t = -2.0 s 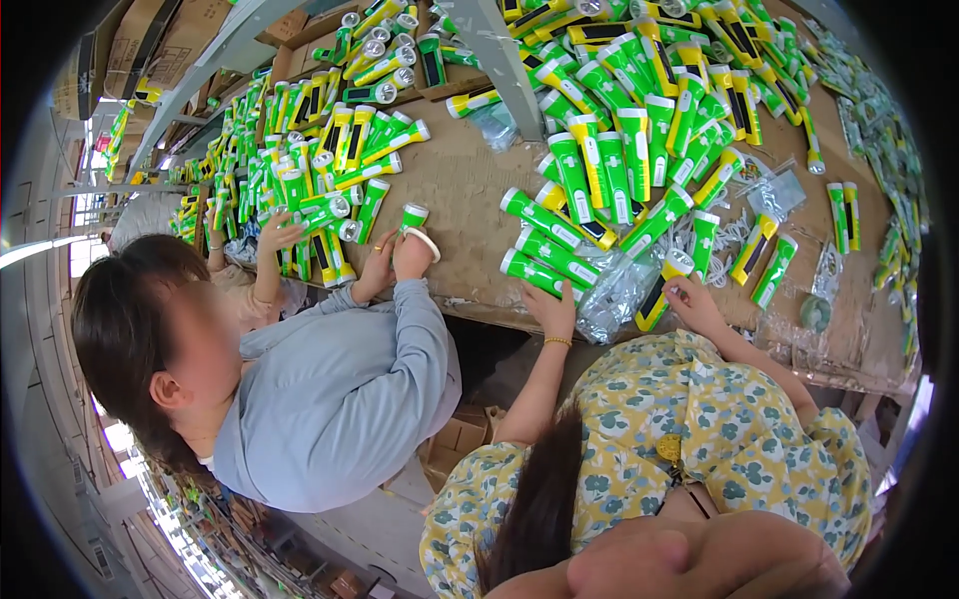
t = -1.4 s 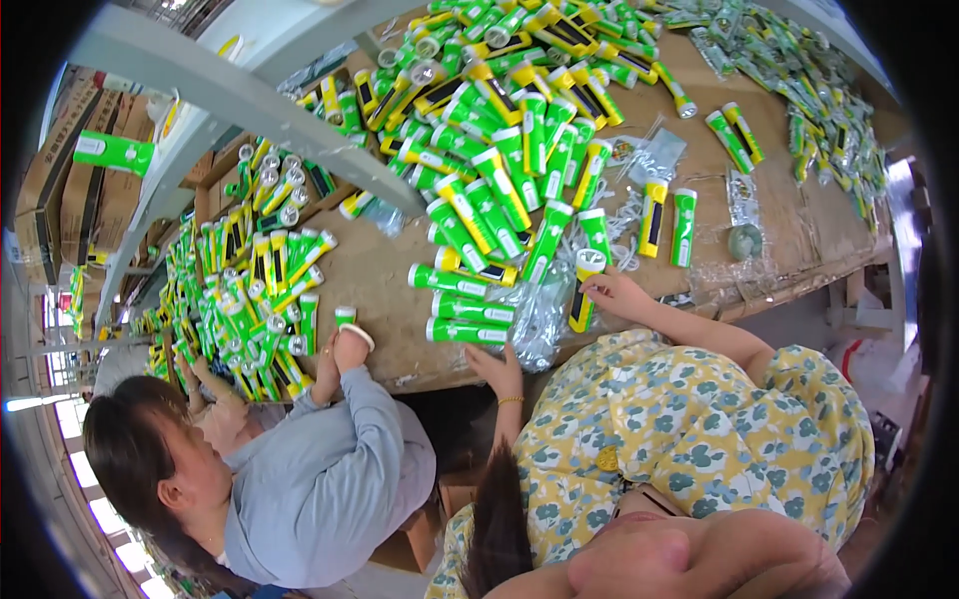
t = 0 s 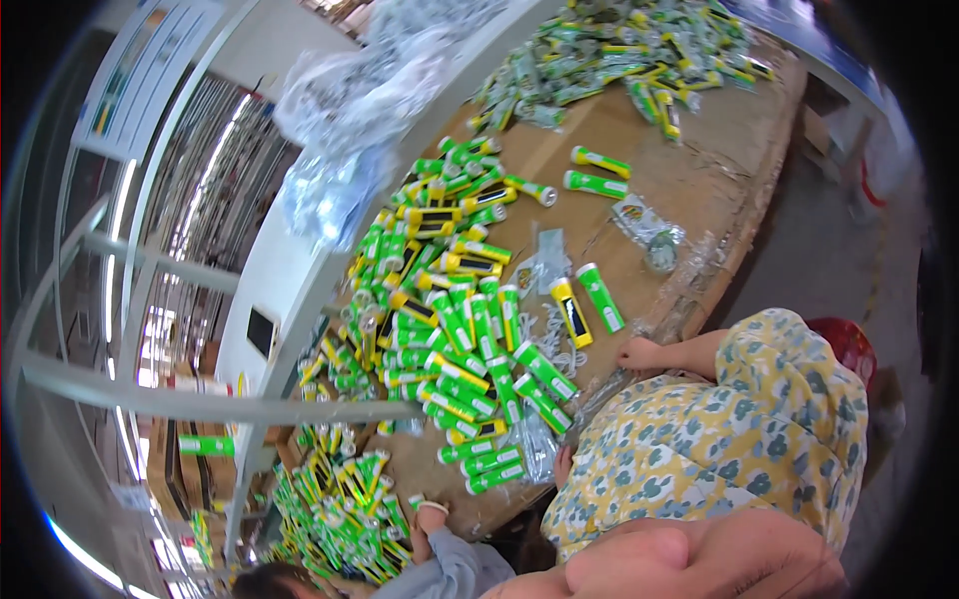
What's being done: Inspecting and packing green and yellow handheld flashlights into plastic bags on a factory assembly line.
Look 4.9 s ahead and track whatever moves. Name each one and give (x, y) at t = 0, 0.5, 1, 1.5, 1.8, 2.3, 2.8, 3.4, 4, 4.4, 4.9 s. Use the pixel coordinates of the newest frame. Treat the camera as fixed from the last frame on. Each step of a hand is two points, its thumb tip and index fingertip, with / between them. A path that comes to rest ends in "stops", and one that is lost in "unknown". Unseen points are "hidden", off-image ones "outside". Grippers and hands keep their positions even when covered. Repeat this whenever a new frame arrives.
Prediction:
green and yellow flashlight: (418, 508) (418, 508) (418, 508) (418, 508) (418, 508) (418, 508) (418, 508) (418, 508) (418, 508) (418, 508) (446, 472)
left hand: (578, 416)/(565, 405) (592, 420)/(582, 412) (587, 471)/(580, 471) (605, 480)/(602, 482) (603, 478)/(600, 481) (596, 484)/(594, 485) (586, 482)/(585, 483) (570, 471)/(569, 473) (435, 483)/(431, 481) (454, 452)/(441, 450) (464, 462)/(455, 468)
right hand: (620, 360)/(624, 365) (617, 361)/(621, 370) (622, 353)/(626, 360) (623, 347)/(631, 354) (622, 346)/(630, 353) (624, 345)/(633, 352) (628, 340)/(637, 347) (627, 340)/(635, 347) (644, 335)/(652, 343) (643, 334)/(656, 344) (648, 331)/(664, 343)

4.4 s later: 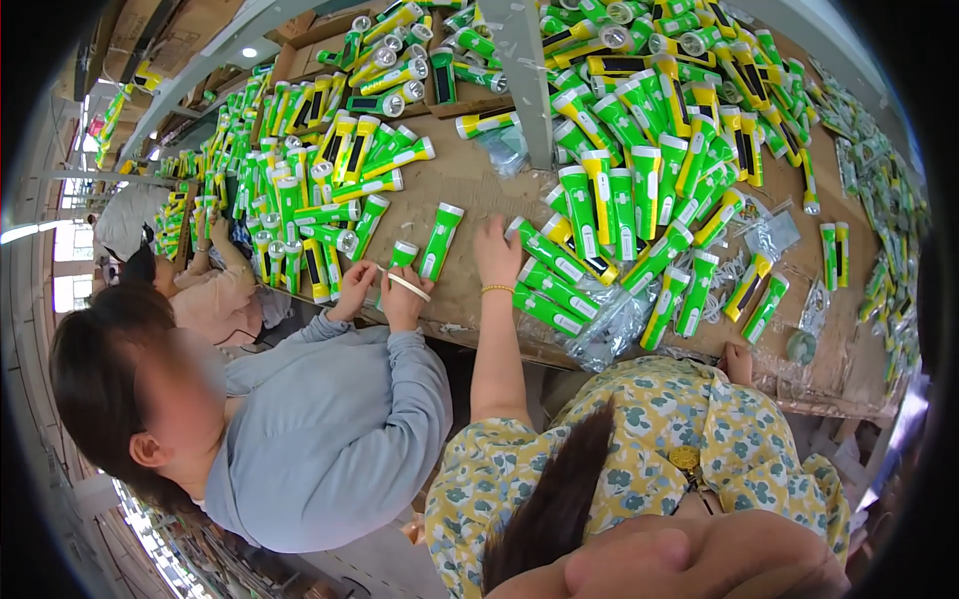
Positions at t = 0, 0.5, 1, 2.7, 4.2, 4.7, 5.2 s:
green and yellow flashlight: (441, 241) (493, 250) (495, 262) (494, 252) stops
green and yellow flashlight: (400, 264) (400, 264) (400, 264) (400, 264) (448, 246) (477, 251) (474, 254)
left hand: (517, 236)/(501, 218) (507, 252)/(481, 244) (485, 286)/(473, 274) (521, 299)/(488, 290) (461, 257)/(433, 252) (477, 245)/(464, 248) (476, 262)/(463, 256)
right hand: (729, 341)/(724, 356) (732, 344)/(726, 363) (678, 326)/(688, 343) (711, 339)/(710, 347) stops

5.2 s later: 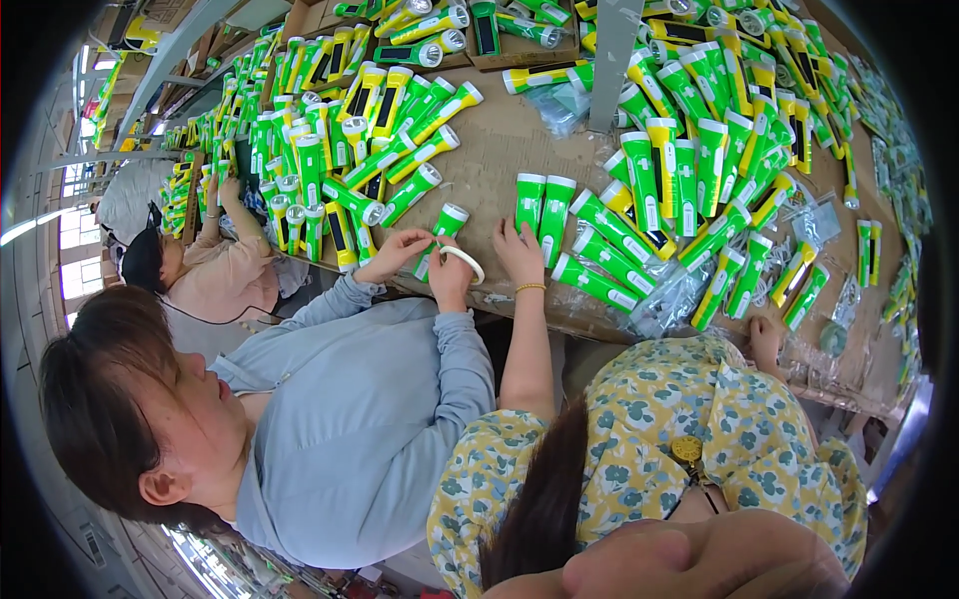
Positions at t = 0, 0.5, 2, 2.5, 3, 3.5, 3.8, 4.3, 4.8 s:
green and yellow flashlight: (439, 243) (439, 243) (552, 282) (540, 293) (531, 278) (564, 260) (584, 270) (581, 259) (589, 261)
white tape roll: (460, 265) (460, 265) (460, 265) (495, 307) (539, 289) (618, 290) (640, 304) (642, 289) (644, 287)
left hand: (525, 224)/(510, 217) (506, 233)/(488, 226) (471, 270)/(466, 259) (504, 279)/(498, 272) (547, 274)/(541, 259) (585, 266)/(577, 244) (605, 273)/(601, 262) (609, 262)/(604, 255) (622, 267)/(611, 256)
right hand: (756, 318)/(753, 325) (758, 317)/(754, 327) (460, 270)/(470, 283) (485, 263)/(483, 270) (539, 226)/(535, 230) (611, 234)/(607, 238) (630, 233)/(626, 235) (626, 268)/(617, 256) (632, 271)/(622, 259)

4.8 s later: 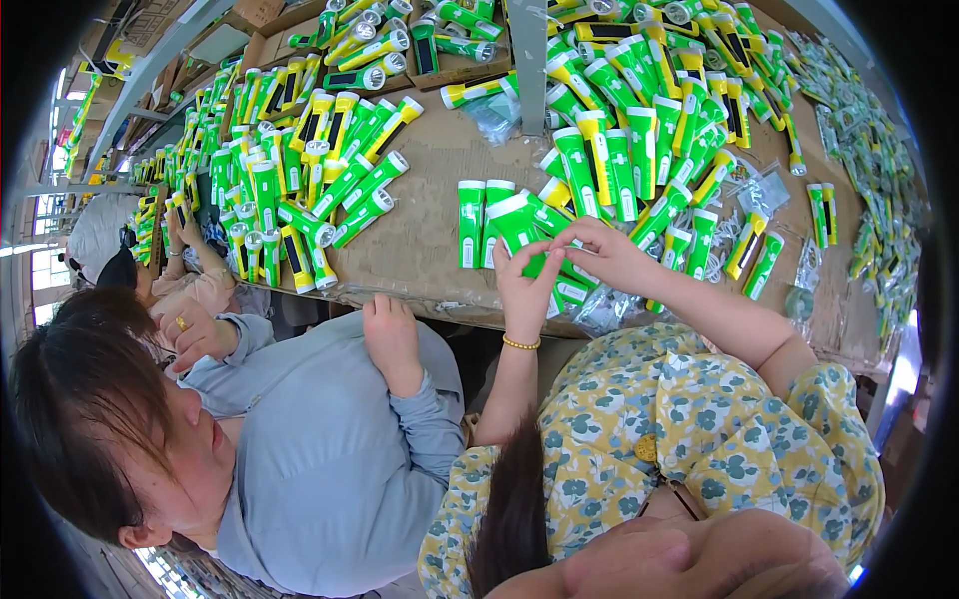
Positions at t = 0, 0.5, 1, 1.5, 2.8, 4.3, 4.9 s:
green and yellow flashlight: (526, 255) (528, 252) (548, 257) (546, 256) (566, 226) (621, 154) (621, 154)
green and yellow flashlight: (363, 219) (363, 219) (363, 219) (363, 219) (363, 219) (418, 230) (559, 269)
white tape roll: (569, 252) (577, 249) (584, 242) (580, 243) (646, 267) (607, 249) (588, 236)
left hand: (559, 254)/(547, 246) (556, 254)/(548, 252) (565, 263)/(517, 224) (547, 258)/(524, 229) (564, 212)/(553, 195) (423, 206)/(410, 211) (559, 245)/(565, 238)
right hand: (568, 256)/(557, 246) (569, 259)/(564, 245) (570, 255)/(572, 249) (566, 258)/(574, 251) (632, 273)/(626, 268) (592, 252)/(588, 246) (586, 237)/(576, 222)

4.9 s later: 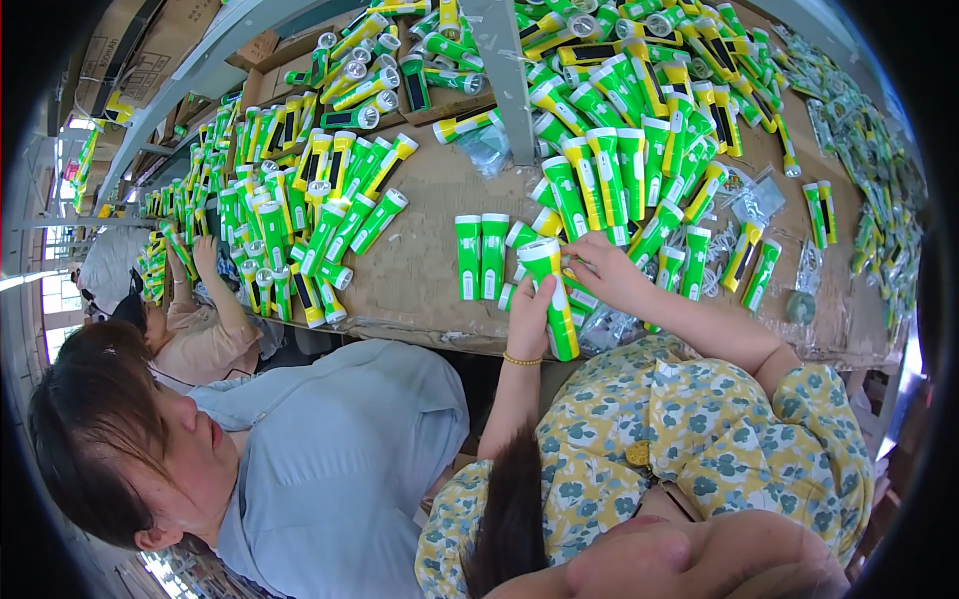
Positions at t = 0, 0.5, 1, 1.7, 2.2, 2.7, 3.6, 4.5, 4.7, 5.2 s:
green and yellow flashlight: (551, 298) (567, 302) (583, 303) (591, 294) (535, 337) (587, 355) (593, 336) (608, 336) (609, 333) (615, 332)
white tape roll: (577, 265) hidden hidden hidden hidden hidden hidden (613, 304) stops
left hand: (549, 276)/(556, 268) (559, 288)/(561, 275) (580, 288)/(581, 280) (570, 283)/(567, 280) (499, 316)/(520, 300) (546, 330)/(569, 322) (555, 303)/(564, 295) (585, 314)/(565, 285) stops
right hand: (574, 267)/(564, 253) (579, 276)/(574, 258) (592, 285)/(584, 258) (614, 285)/(612, 283) (607, 304)/(603, 296) (627, 301)/(624, 300) (630, 301)/(626, 299) (611, 309)/(608, 307) stops

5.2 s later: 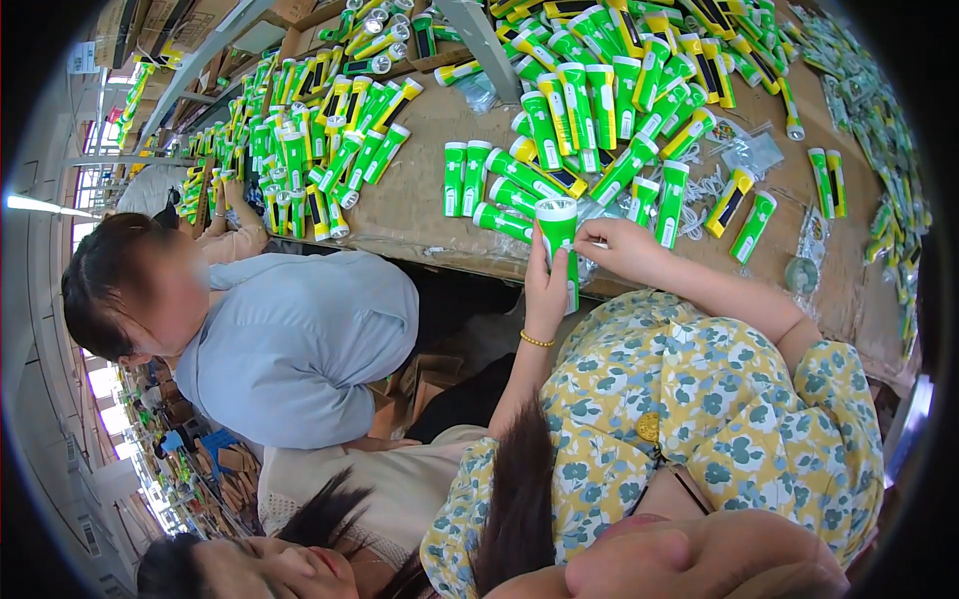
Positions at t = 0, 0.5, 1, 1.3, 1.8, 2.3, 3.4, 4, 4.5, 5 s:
green and yellow flashlight: (560, 253) (557, 249) (557, 247) (555, 247) (557, 247) (558, 250) (531, 260) (437, 229) (424, 199) (394, 204)
white tape roll: (593, 244) (591, 244) (591, 245) (589, 234) (590, 236) (591, 245) (599, 246) (569, 208) (443, 130) (435, 146)
left hand: (562, 253)/(537, 221) (573, 255)/(534, 219) (564, 250)/(536, 219) (558, 256)/(525, 228) (563, 248)/(536, 220) (568, 249)/(526, 214) (536, 239)/(527, 224) (438, 208)/(432, 202) (436, 195)/(414, 182) (416, 193)/(384, 184)
right hand: (579, 249)/(580, 245) (579, 248)/(580, 243) (578, 247)/(582, 243) (576, 252)/(587, 242) (577, 249)/(586, 240) (582, 251)/(586, 247) (589, 283)/(593, 274) (558, 219)/(544, 183) (452, 154)/(431, 123) (629, 238)/(616, 215)

